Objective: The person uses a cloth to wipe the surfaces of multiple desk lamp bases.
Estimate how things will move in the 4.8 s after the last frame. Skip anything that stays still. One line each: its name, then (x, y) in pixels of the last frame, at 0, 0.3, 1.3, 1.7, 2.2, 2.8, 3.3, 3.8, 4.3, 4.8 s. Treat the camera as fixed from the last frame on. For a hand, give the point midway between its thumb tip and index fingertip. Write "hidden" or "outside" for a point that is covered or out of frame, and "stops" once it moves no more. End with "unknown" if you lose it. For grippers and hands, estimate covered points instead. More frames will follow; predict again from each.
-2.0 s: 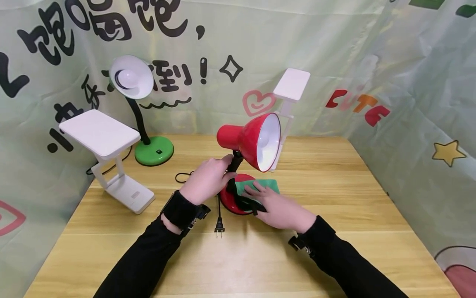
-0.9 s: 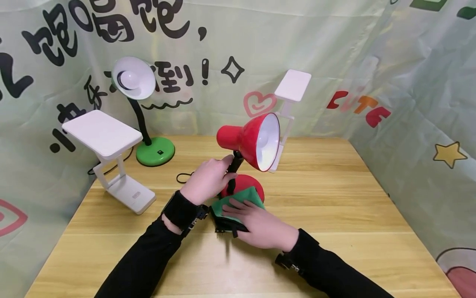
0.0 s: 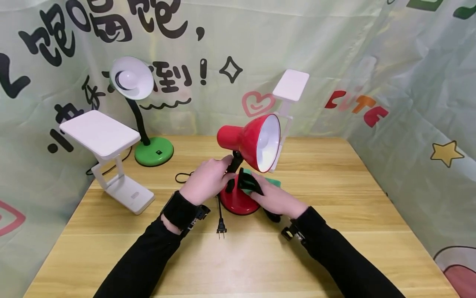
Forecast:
green cloth with black trim: (258, 185) (244, 177) (247, 207) (231, 204) (250, 205) (251, 185) (242, 182) (255, 187) (245, 208) (232, 205)
right hand: (258, 183) (242, 174) (251, 221) (229, 218) (255, 213) (254, 186) (245, 181) (259, 194) (243, 223) (227, 215)

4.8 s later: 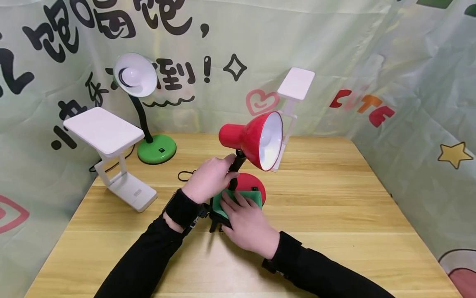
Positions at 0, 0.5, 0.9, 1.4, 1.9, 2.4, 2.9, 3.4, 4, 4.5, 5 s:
green cloth with black trim: (235, 204) (256, 203) (250, 187) (245, 173) (253, 180) (258, 206) (235, 204) (249, 210) (259, 188) (244, 174) (255, 187)
right hand: (230, 214) (257, 211) (254, 190) (250, 175) (258, 184) (260, 213) (229, 218) (253, 221) (267, 188) (245, 177) (256, 192)

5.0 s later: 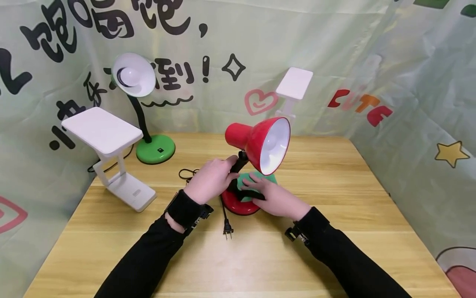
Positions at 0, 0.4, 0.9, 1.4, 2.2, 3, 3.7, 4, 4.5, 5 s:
green cloth with black trim: (254, 186) (249, 205) (235, 202) (257, 206) (242, 179) (256, 199) (236, 203) (254, 204) (260, 186) (241, 180)
right hand: (255, 191) (252, 216) (229, 214) (261, 208) (244, 178) (256, 215) (235, 216) (255, 215) (261, 185) (242, 180)

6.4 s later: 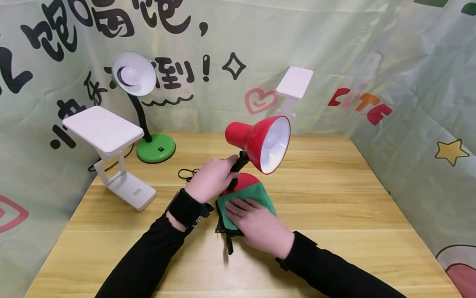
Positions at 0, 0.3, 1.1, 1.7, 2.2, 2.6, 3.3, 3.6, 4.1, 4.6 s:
green cloth with black trim: (245, 206) (242, 204) (263, 188) (246, 177) (267, 202) (247, 207) (260, 207) (271, 202) (259, 180) (259, 190)
right hand: (240, 220) (240, 219) (267, 189) (254, 174) (273, 212) (247, 223) (263, 223) (279, 207) (268, 184) (260, 206)

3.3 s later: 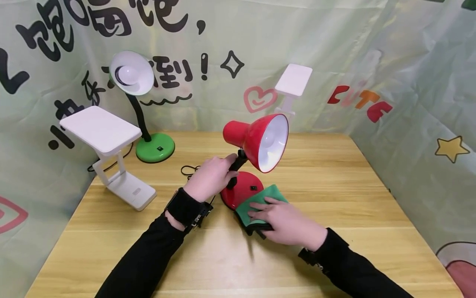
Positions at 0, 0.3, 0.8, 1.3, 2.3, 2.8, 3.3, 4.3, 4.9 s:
red desk lamp: (242, 156) (242, 157) (244, 154) (251, 155) hidden (273, 158) (266, 143) (260, 106) (258, 99)
green cloth with black trim: (259, 206) (270, 200) (258, 179) (258, 189) (329, 174) (330, 175) stops
left hand: (246, 171) (246, 171) (246, 171) (246, 171) (247, 180) (261, 218) (254, 196) (257, 157) (208, 141)
right hand: (262, 222) (278, 206) (267, 183) (260, 205) (354, 166) (356, 167) (357, 168) stops

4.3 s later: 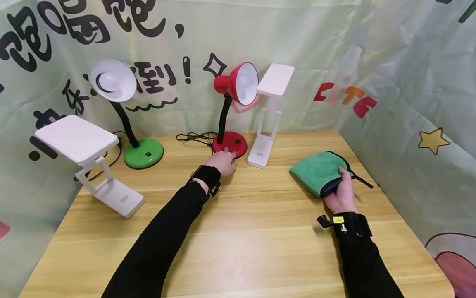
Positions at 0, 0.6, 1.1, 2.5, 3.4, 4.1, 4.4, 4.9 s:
red desk lamp: (225, 109) (217, 104) stops
green desk lamp: (122, 114) (122, 114) (121, 116) (196, 150) (205, 154) (210, 158) stops
green cloth with black trim: (321, 173) (321, 175) (321, 175) (320, 174) (319, 173) (316, 171) (279, 169) (236, 185)
left hand: (245, 158) (195, 144) (170, 158) (246, 202) (224, 173) (227, 178) stops
right hand: (345, 164) (346, 166) (346, 166) (345, 166) (344, 165) (337, 159) (284, 170) (229, 192)

